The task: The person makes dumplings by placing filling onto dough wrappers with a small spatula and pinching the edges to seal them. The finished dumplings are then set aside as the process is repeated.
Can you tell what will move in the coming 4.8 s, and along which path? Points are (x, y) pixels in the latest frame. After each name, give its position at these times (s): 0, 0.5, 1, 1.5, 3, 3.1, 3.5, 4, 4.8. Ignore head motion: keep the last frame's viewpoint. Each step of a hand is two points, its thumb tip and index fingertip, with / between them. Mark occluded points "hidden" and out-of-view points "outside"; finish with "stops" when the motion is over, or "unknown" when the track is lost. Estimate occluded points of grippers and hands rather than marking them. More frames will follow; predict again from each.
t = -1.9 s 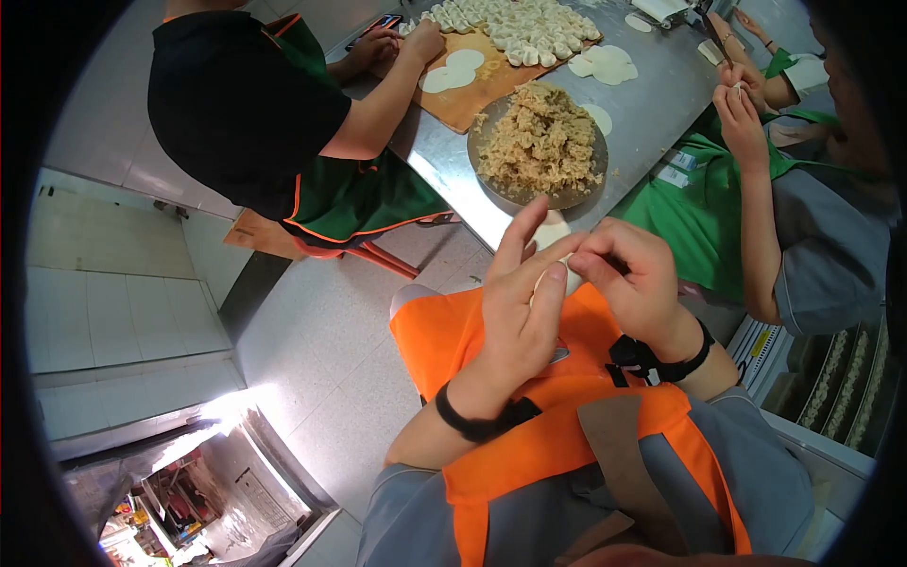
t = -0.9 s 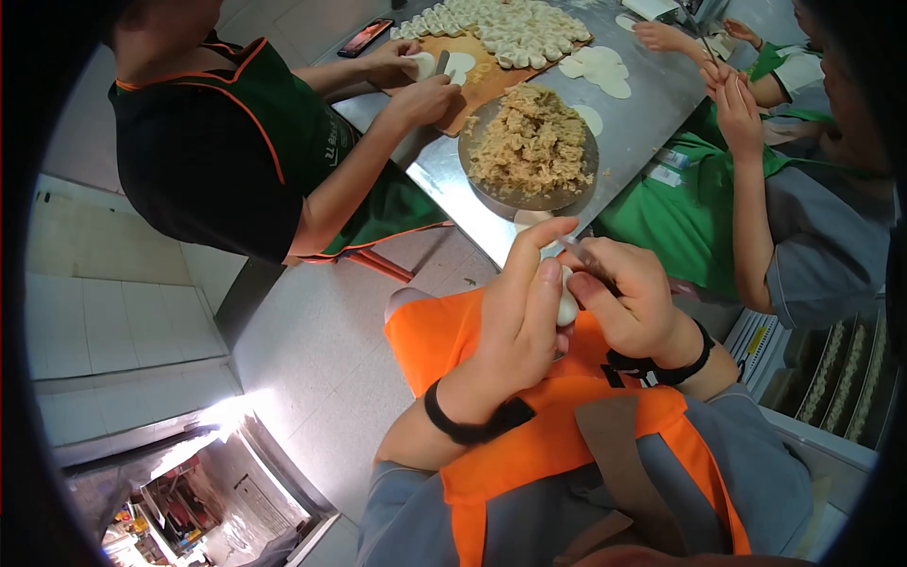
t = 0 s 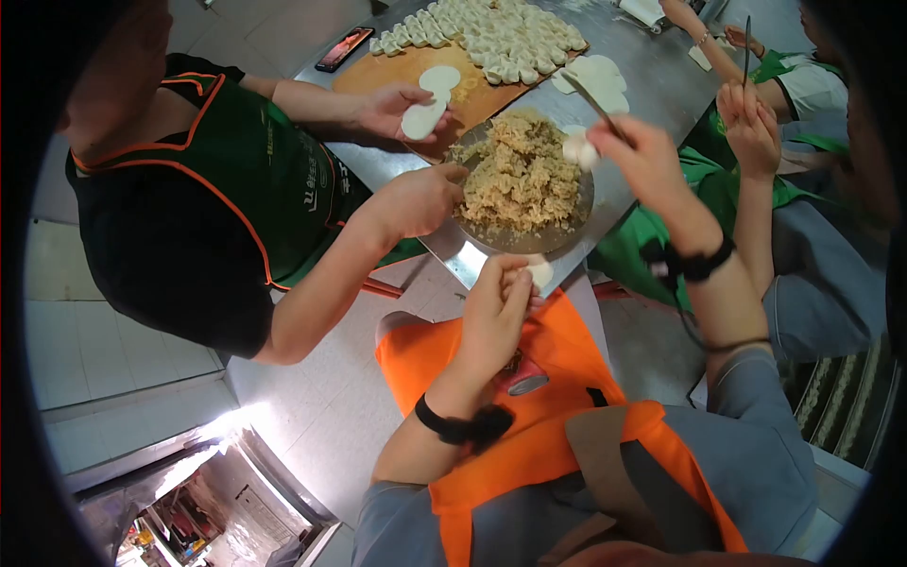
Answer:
small metal spatula: (595, 108) (603, 122) (610, 135) (574, 254) (516, 276) (529, 276) (531, 281) (550, 282) (603, 320)
white dumpling: (580, 149) (514, 83) hidden hidden hidden hidden hidden hidden hidden
round dough wrapper: (536, 271) (536, 271) (536, 271) (553, 313) (500, 270) (492, 274) (489, 277) (546, 310) (553, 351)
left hand: (527, 278)/(523, 263) (526, 276)/(508, 260) (513, 273)/(506, 272) (528, 305)/(518, 299) (472, 244)/(499, 244) (468, 254)/(496, 251) (469, 263)/(504, 256) (529, 293)/(555, 296) (548, 353)/(562, 324)
right hand: (592, 140)/(591, 140) (511, 81)/(516, 76) (609, 161)/(604, 164) (559, 293)/(553, 288) (554, 298)/(533, 274) (559, 290)/(541, 270) (559, 301)/(559, 300) (559, 296)/(559, 288) (566, 342)/(573, 339)

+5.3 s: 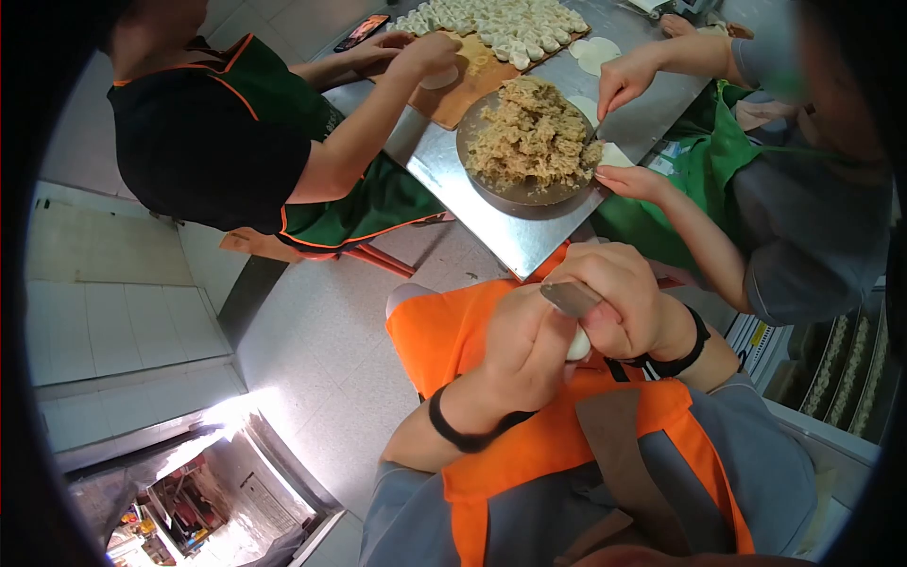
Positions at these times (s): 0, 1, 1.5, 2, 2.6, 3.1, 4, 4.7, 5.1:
small metal spatula: (574, 299) (620, 234) (612, 231) (568, 248) (586, 207) (512, 26) (605, 101) (620, 83) (593, 165)
round dough wrapper: (577, 342) (566, 266) (568, 270) (579, 285) (579, 227) (525, 51) hidden hidden hidden
round dough wrapper: (584, 111) (584, 111) (584, 111) (584, 111) (584, 111) (584, 111) (584, 111) (601, 122) (553, 246)
left hand: (567, 297)/(592, 312) (547, 275)/(540, 271) (551, 265)/(546, 261) (567, 261)/(564, 257) (592, 242)/(588, 211) (542, 229)/(546, 229) (557, 246)/(565, 252) (552, 231)/(556, 229) (552, 231)/(563, 228)
right hand: (575, 323)/(558, 285) (582, 249)/(586, 257) (586, 256)/(583, 258) (590, 264)/(588, 262) (592, 220)/(593, 213) (525, 44)/(535, 43) (604, 117)/(615, 117) (616, 124)/(623, 124) (619, 187)/(617, 185)

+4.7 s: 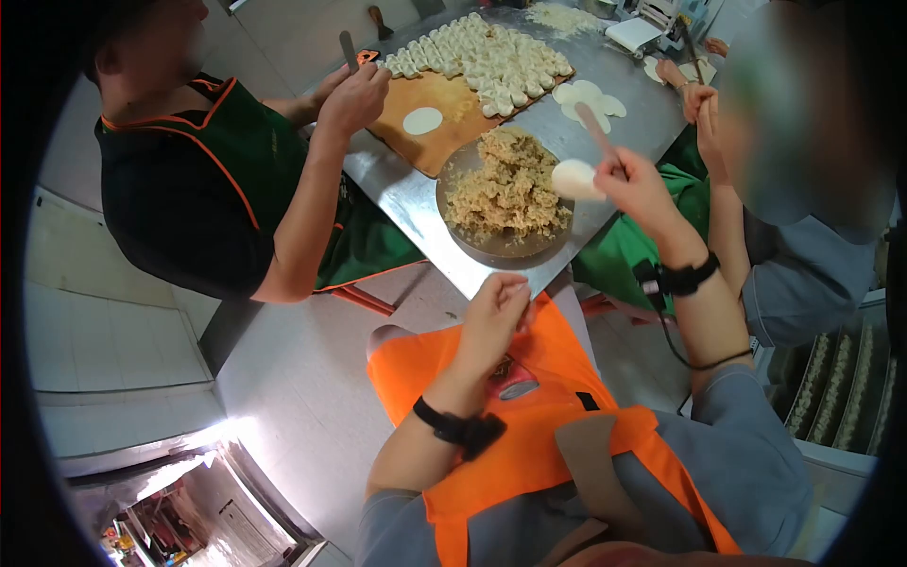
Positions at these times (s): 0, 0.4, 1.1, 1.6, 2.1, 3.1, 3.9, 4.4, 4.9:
small metal spatula: (599, 137) (569, 222) (534, 249) (532, 241) (507, 274) (512, 287) (546, 250) (569, 267) (537, 322)
round dough wrapper: (578, 180) (528, 302) (524, 289) (501, 272) (483, 273) (486, 269) (521, 294) (523, 318) (544, 368)
left hand: (527, 288)/(531, 285) (527, 287)/(538, 283) (495, 270)/(524, 266) (478, 248)/(502, 251) (458, 258)/(489, 252) (455, 256)/(488, 242) (530, 291)/(534, 281) (534, 309)/(535, 289) (532, 333)/(564, 358)
right hand: (593, 180)/(601, 179) (593, 244)/(592, 240) (547, 265)/(546, 258) (557, 255)/(542, 243) (544, 298)/(525, 276) (541, 299)/(529, 295) (541, 279)/(540, 272) (542, 299)/(547, 295) (538, 344)/(535, 317)

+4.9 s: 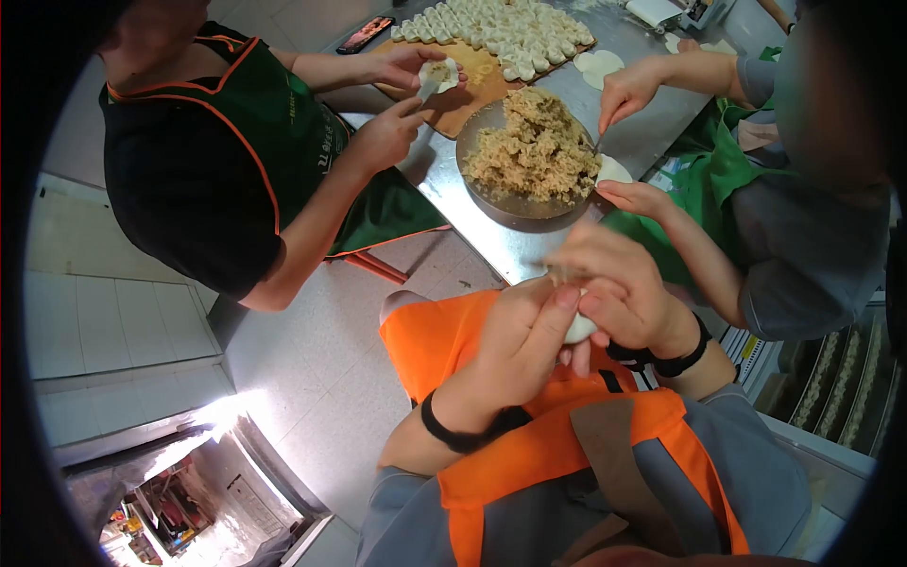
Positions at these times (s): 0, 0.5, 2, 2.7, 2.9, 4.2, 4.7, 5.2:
small metal spatula: (570, 272) (593, 227) (504, 15) (625, 62) (625, 79) (574, 193) (543, 239) (554, 225)
round dough wrapper: (575, 325) (562, 310) (529, 45) hidden hidden hidden hidden hidden
round dough wrapper: hidden hidden hidden (619, 93) (619, 94) (520, 245) (529, 237) (518, 224)
left hand: (566, 282)/(598, 314) (551, 276)/(583, 269) (546, 242)/(540, 244) (546, 241)/(539, 241) (547, 240)/(539, 241) (522, 241)/(529, 230) (503, 214)/(529, 213) (494, 207)/(523, 203)
right hand: (572, 296)/(567, 268) (585, 278)/(573, 267) (518, 37)/(524, 35) (617, 71)/(630, 72) (624, 90)/(634, 96) (604, 206)/(592, 196) (585, 265)/(565, 245) (592, 247)/(575, 229)

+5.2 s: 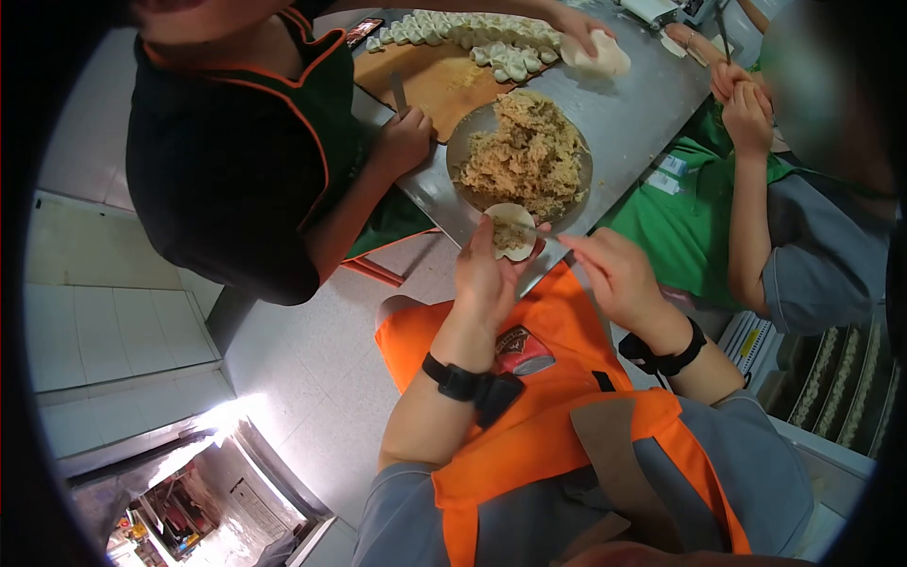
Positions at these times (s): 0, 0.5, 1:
round dough wrapper: (510, 232) (523, 232) (536, 248)
left hand: (485, 217)/(515, 211) (496, 218)/(528, 209) (513, 231)/(548, 235)
right hand: (585, 257)/(568, 239) (577, 264)/(569, 265) (571, 256)/(571, 248)

